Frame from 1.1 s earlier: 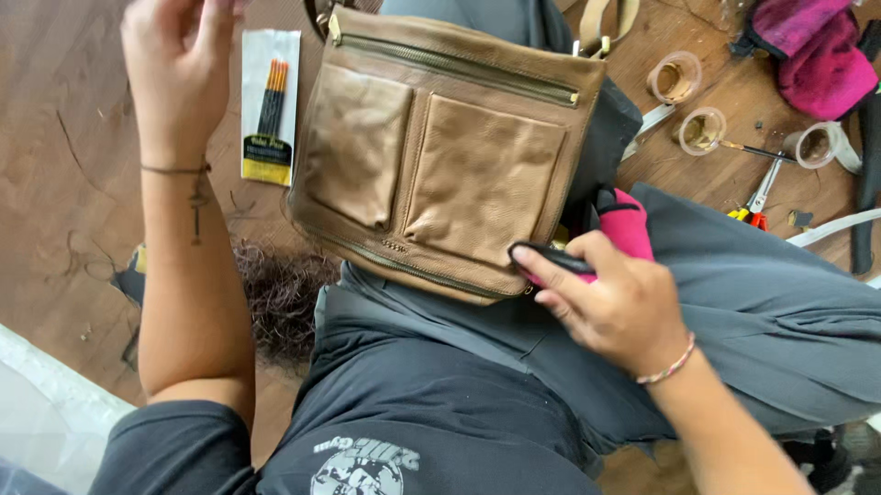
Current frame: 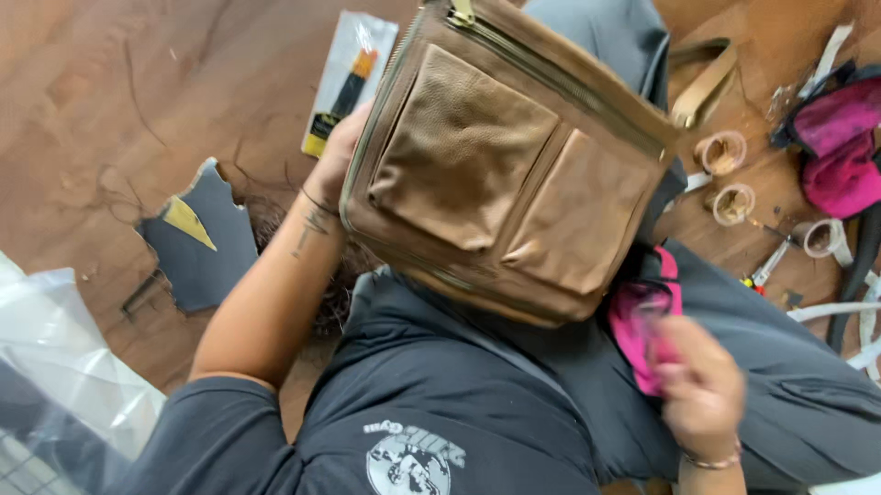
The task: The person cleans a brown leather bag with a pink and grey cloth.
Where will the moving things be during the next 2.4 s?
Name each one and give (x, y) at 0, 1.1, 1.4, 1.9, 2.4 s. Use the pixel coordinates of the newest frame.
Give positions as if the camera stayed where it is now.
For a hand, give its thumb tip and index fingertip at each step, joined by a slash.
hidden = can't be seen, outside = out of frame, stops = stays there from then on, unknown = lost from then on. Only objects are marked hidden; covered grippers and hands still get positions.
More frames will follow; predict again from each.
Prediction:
brown leather bag: (502, 165) (674, 133) (669, 139) (644, 143) (607, 173)
pink and grey cloth: (644, 323) (750, 289) (738, 285) (714, 276) (760, 276)
left hand: (398, 92)/(436, 92) (589, 54)/(570, 30) (561, 83)/(560, 37) (557, 69)/(539, 56) (542, 96)/(570, 66)
right hand: (666, 368)/(642, 323) (792, 238)/(796, 209) (769, 236)/(758, 210) (735, 227)/(718, 213) (785, 241)/(784, 198)

